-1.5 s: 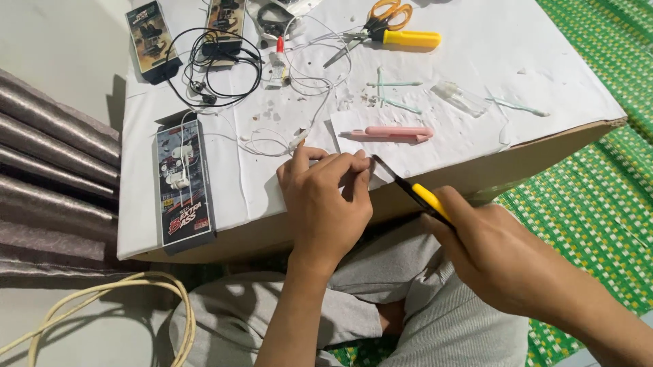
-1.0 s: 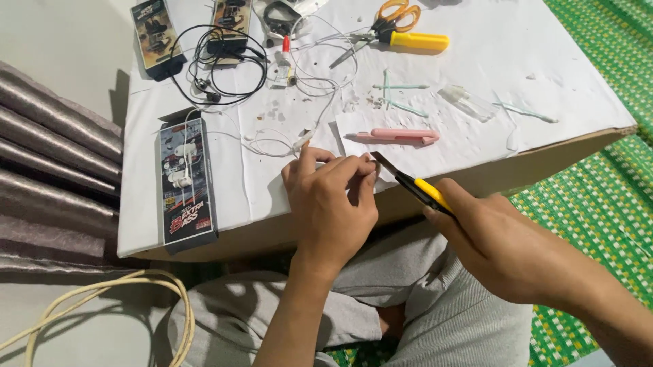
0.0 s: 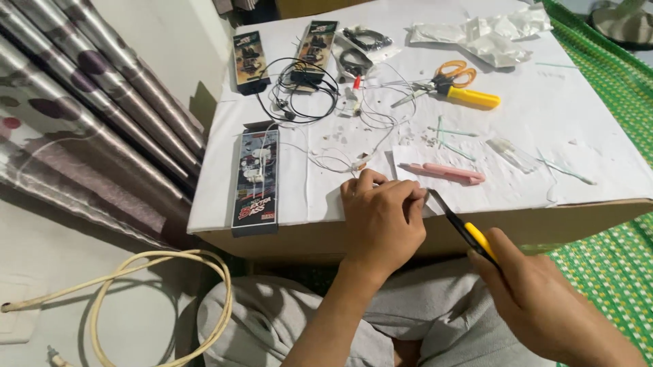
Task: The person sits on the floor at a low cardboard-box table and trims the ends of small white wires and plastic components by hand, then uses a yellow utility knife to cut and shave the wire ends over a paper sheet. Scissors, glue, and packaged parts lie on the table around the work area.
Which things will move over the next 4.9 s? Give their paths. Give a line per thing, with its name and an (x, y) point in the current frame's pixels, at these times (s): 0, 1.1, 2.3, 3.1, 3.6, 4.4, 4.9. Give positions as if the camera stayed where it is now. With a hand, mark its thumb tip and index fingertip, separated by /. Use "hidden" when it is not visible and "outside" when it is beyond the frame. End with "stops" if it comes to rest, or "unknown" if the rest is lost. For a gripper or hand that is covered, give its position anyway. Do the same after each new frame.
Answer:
yellow and black utility knife: (471, 236) (452, 221) (465, 218) (468, 231) (466, 234) (472, 224) (469, 226)
left hand: (416, 201)/(417, 203) (415, 201)/(417, 205) (426, 203)/(422, 206) (426, 215)/(417, 193) (419, 198)/(417, 192) (416, 199)/(420, 199) (410, 198)/(418, 189)
right hand: (480, 263)/(487, 269) (477, 258)/(480, 236) (483, 249)/(489, 229) (473, 246)/(465, 269) (467, 246)/(457, 267) (479, 244)/(474, 260) (472, 245)/(473, 267)

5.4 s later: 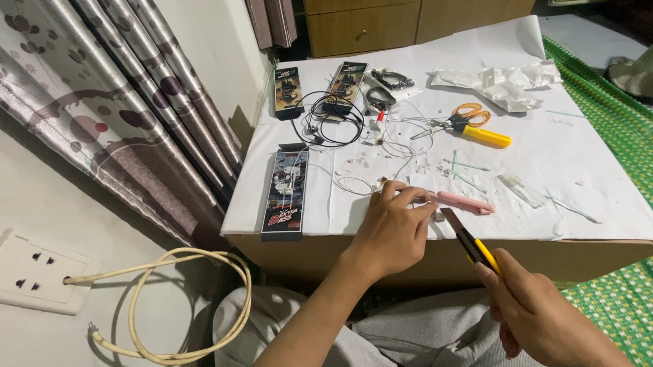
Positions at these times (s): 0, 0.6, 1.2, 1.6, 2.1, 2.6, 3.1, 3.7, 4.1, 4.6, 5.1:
yellow and black utility knife: (481, 253) (471, 254) (472, 257) (473, 256) (474, 258) (472, 258) (466, 249) (468, 250) (468, 252) (485, 256) (465, 256)
left hand: (422, 222)/(432, 209) (434, 208)/(424, 223) (433, 212)/(430, 217) (428, 218)/(434, 215) (431, 222)/(434, 215) (428, 222)/(434, 218) (428, 222)/(429, 227) (433, 220)/(435, 219) (434, 219)/(436, 215) (436, 217)/(437, 216) (430, 219)/(435, 215)
right hand: (484, 270)/(482, 290) (475, 281)/(485, 282) (472, 278)/(482, 285) (473, 278)/(483, 287) (473, 279)/(483, 288) (472, 278)/(483, 292) (468, 274)/(474, 279) (467, 274)/(477, 284) (467, 275)/(477, 281) (487, 272)/(482, 289) (463, 279)/(474, 273)

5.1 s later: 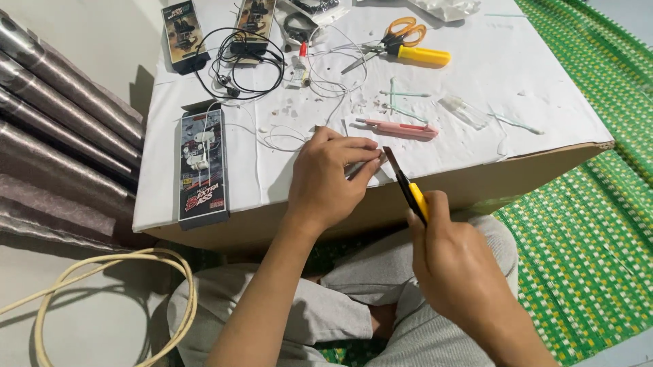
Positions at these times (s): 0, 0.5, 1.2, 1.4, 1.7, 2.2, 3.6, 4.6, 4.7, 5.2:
yellow and black utility knife: (414, 198) (408, 184) (410, 193) (413, 198) (422, 191) (418, 192) (427, 203) (425, 186) (424, 185) (418, 181)
right hand: (414, 223)/(425, 214) (413, 211)/(421, 200) (432, 231)/(435, 201) (441, 229)/(432, 185) (431, 219)/(436, 201) (429, 222)/(432, 209) (429, 231)/(441, 232) (429, 215)/(434, 202) (430, 212)/(434, 202) (441, 214)/(437, 174)

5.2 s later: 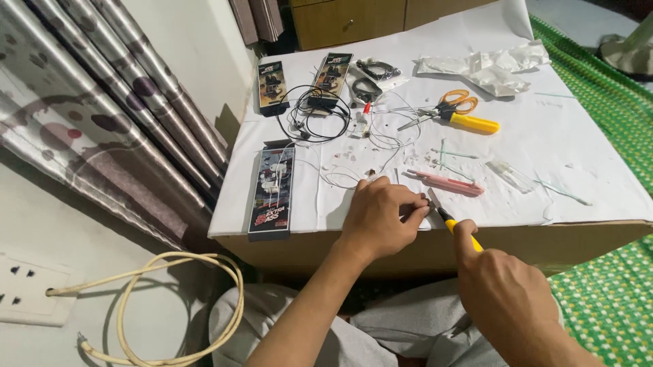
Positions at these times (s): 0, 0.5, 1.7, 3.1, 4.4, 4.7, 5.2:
yellow and black utility knife: (458, 229) (466, 233) (478, 236) (454, 225) (470, 229) (461, 220) (451, 222)
right hand: (478, 263)/(476, 225) (473, 259)/(469, 248) (483, 254)/(471, 259) (467, 254)/(473, 238) (476, 248)/(480, 253) (466, 241)/(478, 240) (470, 254)/(473, 230)

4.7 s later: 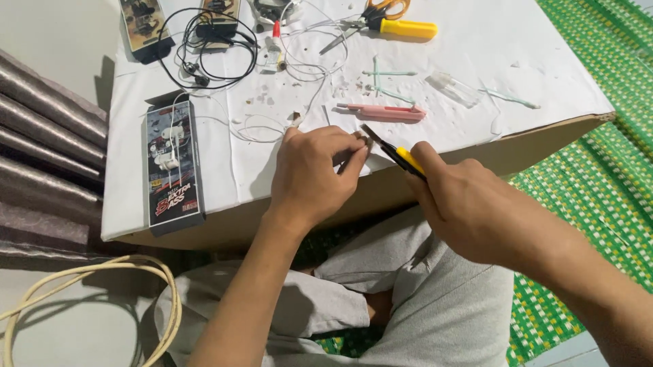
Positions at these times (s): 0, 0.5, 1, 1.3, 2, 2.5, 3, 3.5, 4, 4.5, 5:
yellow and black utility knife: (406, 160) (396, 164) (414, 168) (415, 160) (407, 168) (418, 176) (427, 175) (425, 177) (413, 166) (406, 175) (432, 181)
left hand: (361, 152)/(362, 155) (358, 152)/(359, 157) (360, 151)/(362, 154) (360, 152)/(361, 155) (362, 151)/(363, 155) (362, 151)/(363, 151) (361, 150)/(362, 150) (363, 147)/(367, 141) (361, 147)/(364, 148) stops
right hand: (414, 185)/(428, 180) (421, 198)/(421, 168) (425, 193)/(431, 201) (426, 184)/(435, 192) (420, 199)/(426, 180) (428, 202)/(424, 197) (442, 204)/(429, 166) (440, 208)/(425, 166) (431, 199)/(418, 159) (437, 214)/(414, 154) (439, 205)/(425, 170)

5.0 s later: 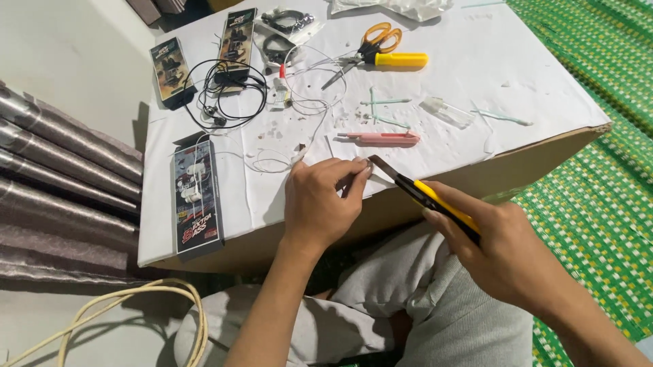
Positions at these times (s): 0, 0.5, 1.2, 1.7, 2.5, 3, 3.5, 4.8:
yellow and black utility knife: (428, 198) (418, 194) (424, 189) (408, 192) (408, 180) (432, 187) (458, 197) (407, 198)
right hand: (436, 220)/(422, 188) (434, 222)/(425, 181) (441, 215)/(422, 183) (425, 221)/(412, 177) (430, 209)/(411, 167) (443, 214)/(426, 180) (463, 216)/(450, 215) (427, 244)/(408, 183)

